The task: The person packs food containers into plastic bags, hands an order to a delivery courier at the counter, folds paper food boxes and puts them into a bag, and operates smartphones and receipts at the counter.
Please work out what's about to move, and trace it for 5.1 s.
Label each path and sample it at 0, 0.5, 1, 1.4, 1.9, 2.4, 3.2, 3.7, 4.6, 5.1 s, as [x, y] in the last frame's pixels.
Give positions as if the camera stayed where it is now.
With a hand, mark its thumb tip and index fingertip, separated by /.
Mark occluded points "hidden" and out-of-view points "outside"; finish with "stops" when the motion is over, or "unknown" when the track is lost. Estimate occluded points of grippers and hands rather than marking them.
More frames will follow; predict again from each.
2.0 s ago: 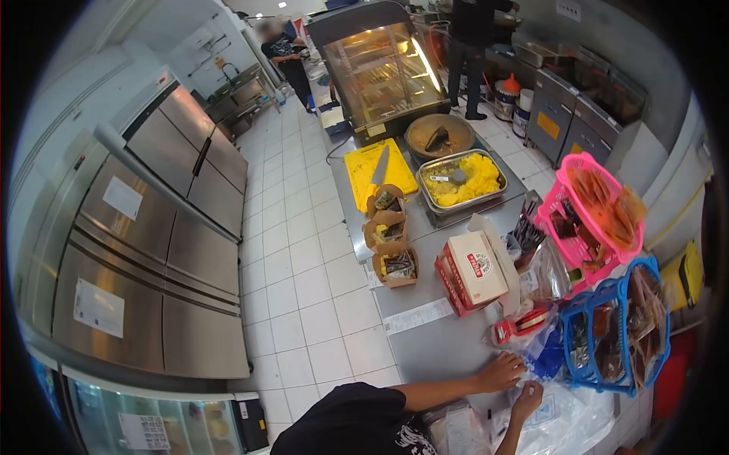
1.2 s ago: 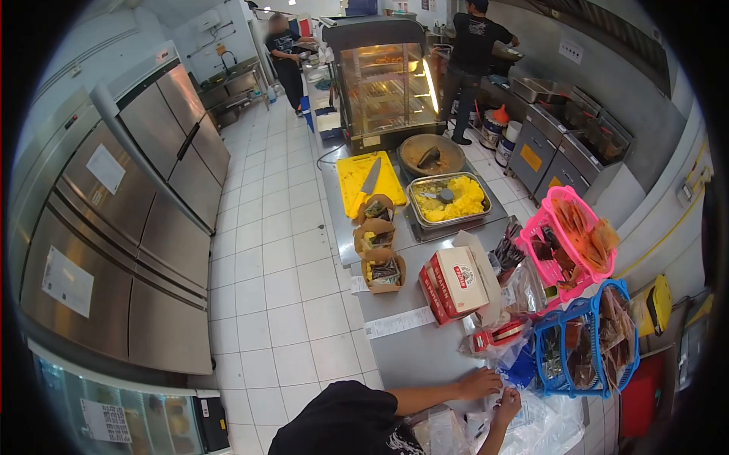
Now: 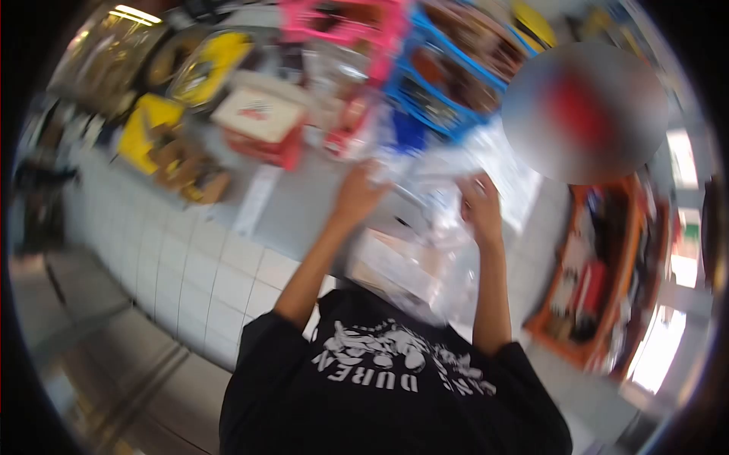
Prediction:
clear plastic bag with red-and-white food boxes: [404, 267] [412, 269] [412, 265] [410, 268] [406, 265] [402, 264] [393, 270] [414, 261] [354, 242] [349, 224]
left hand: [388, 182]/[378, 169] [391, 259]/[380, 247] [407, 242]/[405, 239] [394, 239]/[402, 221] [379, 242]/[389, 225] [403, 262]/[403, 248] [439, 301]/[438, 283] [427, 272]/[430, 256] [343, 274]/[343, 264] [342, 212]/[349, 194]
right hand: [460, 180]/[465, 189] [527, 232]/[520, 225] [418, 253]/[416, 242] [405, 242]/[402, 239] [419, 252]/[413, 248] [432, 247]/[429, 244] [455, 278]/[447, 252] [350, 338]/[356, 312] [365, 267]/[352, 255] [299, 67]/[300, 67]

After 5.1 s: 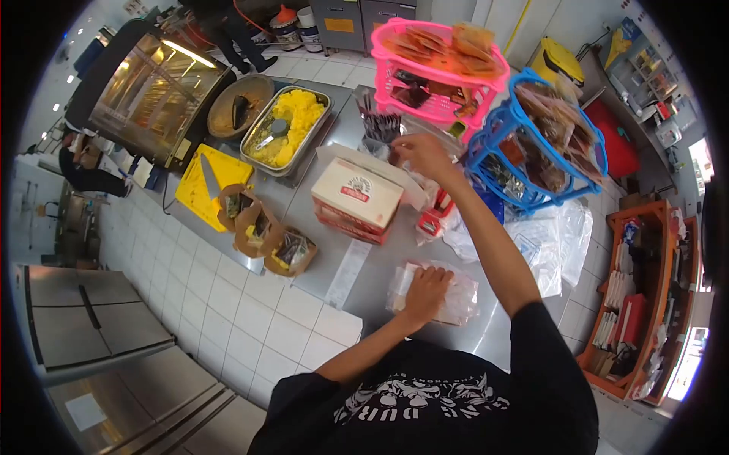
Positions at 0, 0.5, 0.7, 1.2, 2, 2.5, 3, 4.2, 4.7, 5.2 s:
clear plastic bag with red-and-white food boxes: [433, 293] [439, 298] [439, 297] [442, 292] [440, 298] [445, 303] [444, 301] [444, 301] [445, 302] [463, 319]
thin tie fastener: hidden hidden hidden [423, 331] [447, 320] [462, 308] hidden hidden hidden hidden
left hand: [442, 291]/[450, 275] [438, 299]/[449, 282] [436, 300]/[446, 284] [455, 295]/[448, 276] [452, 311]/[450, 303] [459, 310]/[458, 309] [456, 311]/[457, 308] [457, 314]/[461, 308] [453, 321]/[465, 311] [499, 342]/[485, 333]
right hand: [400, 150]/[399, 147] [386, 143]/[387, 144] [386, 135]/[388, 135] [432, 336]/[424, 339] [452, 319]/[447, 318] [467, 311]/[462, 306] [465, 312]/[461, 306] [464, 311]/[461, 308] [468, 308]/[470, 306] [471, 342]/[472, 327]

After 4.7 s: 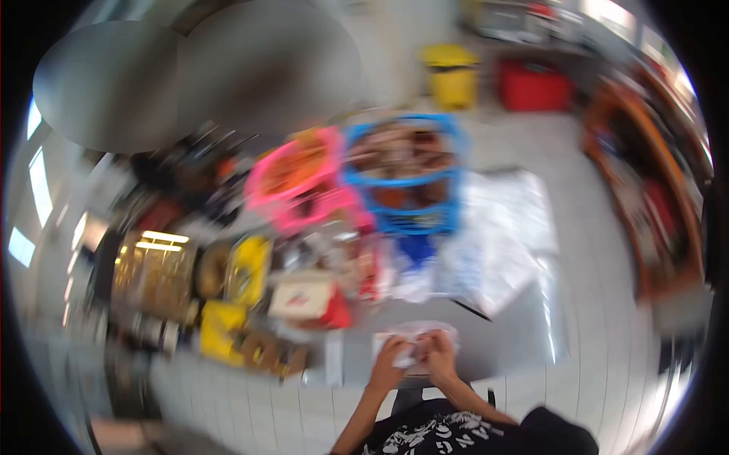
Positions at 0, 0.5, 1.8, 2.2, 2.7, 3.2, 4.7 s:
clear plastic bag with red-and-white food boxes: [416, 345] [431, 351] [686, 197] [681, 164] hidden hidden hidden
left hand: [405, 358]/[409, 346] [445, 359]/[433, 356] [698, 204]/[695, 196] [690, 162]/[685, 157] [685, 132]/[684, 134] [681, 153]/[678, 152] [680, 156]/[679, 153]
right hand: [423, 341]/[423, 339] [429, 369]/[426, 356] unknown

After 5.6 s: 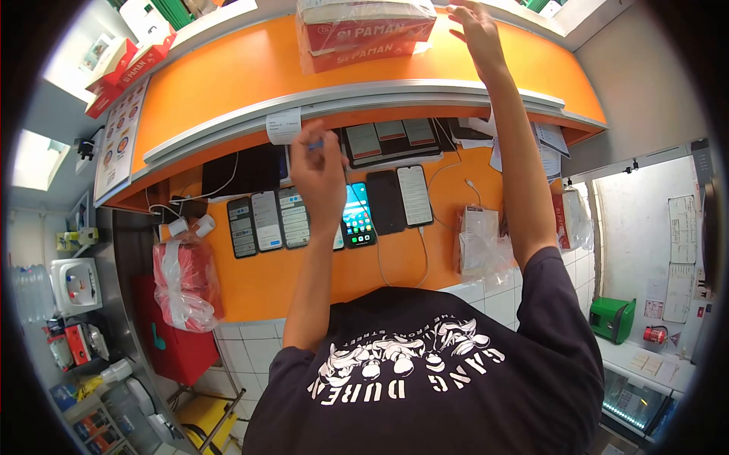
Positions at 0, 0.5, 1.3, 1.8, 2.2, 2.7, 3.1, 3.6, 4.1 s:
clear plastic bag with red-and-white food boxes: [364, 32] [349, 15] [188, 60] [194, 55] [199, 51] [201, 50] [202, 48] [192, 38] [185, 39]
left hand: [334, 138]/[324, 125] [313, 23]/[294, 15] [149, 83]/[153, 91] [157, 77]/[159, 89] [160, 73]/[164, 80] [153, 77]/[163, 77] [157, 75]/[163, 78] [165, 71]/[148, 84] [162, 71]/[151, 80]
right hand: [457, 8]/[452, 3] outside/[385, 1] [210, 48]/[222, 36] [215, 82]/[225, 43] [212, 81]/[233, 39] [220, 76]/[237, 37] [216, 77]/[233, 34] [210, 62]/[225, 27] [221, 40]/[230, 5]

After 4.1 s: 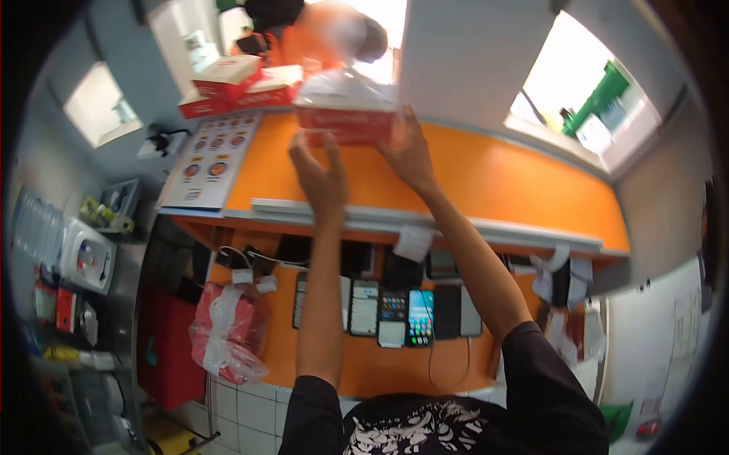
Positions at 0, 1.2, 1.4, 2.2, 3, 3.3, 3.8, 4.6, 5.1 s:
left hand: [330, 134]/[301, 131] [403, 367]/[396, 365] [405, 368]/[398, 367] [411, 373]/[399, 370] [556, 447]/[554, 445] outside unknown
right hand: [380, 130]/[404, 103] [444, 275]/[452, 259] [444, 281]/[452, 264] [487, 420]/[484, 410] outside unknown

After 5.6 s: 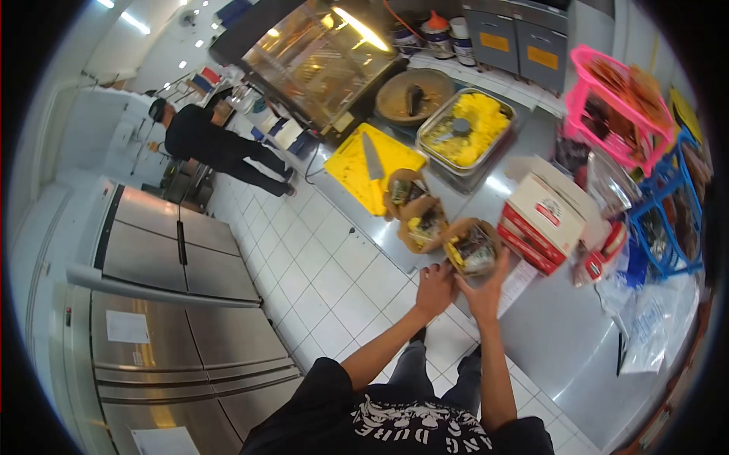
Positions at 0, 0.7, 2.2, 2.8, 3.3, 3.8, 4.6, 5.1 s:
brown paper food box: [472, 248] [425, 233] hidden hidden hidden hidden hidden hidden
left hand: [457, 285]/[454, 268] [293, 277]/[291, 280] [206, 188]/[207, 192] [196, 131]/[197, 132] [217, 96]/[217, 97] [239, 81]/[240, 83] [283, 17]/[282, 19] [281, 17]/[281, 18]
right hand: [465, 274]/[505, 249] [391, 369]/[392, 374] [209, 126]/[211, 127] [225, 137]/[226, 138] [230, 115]/[233, 116] [251, 73]/[251, 74] [280, 35]/[280, 37] [281, 25]/[282, 26]

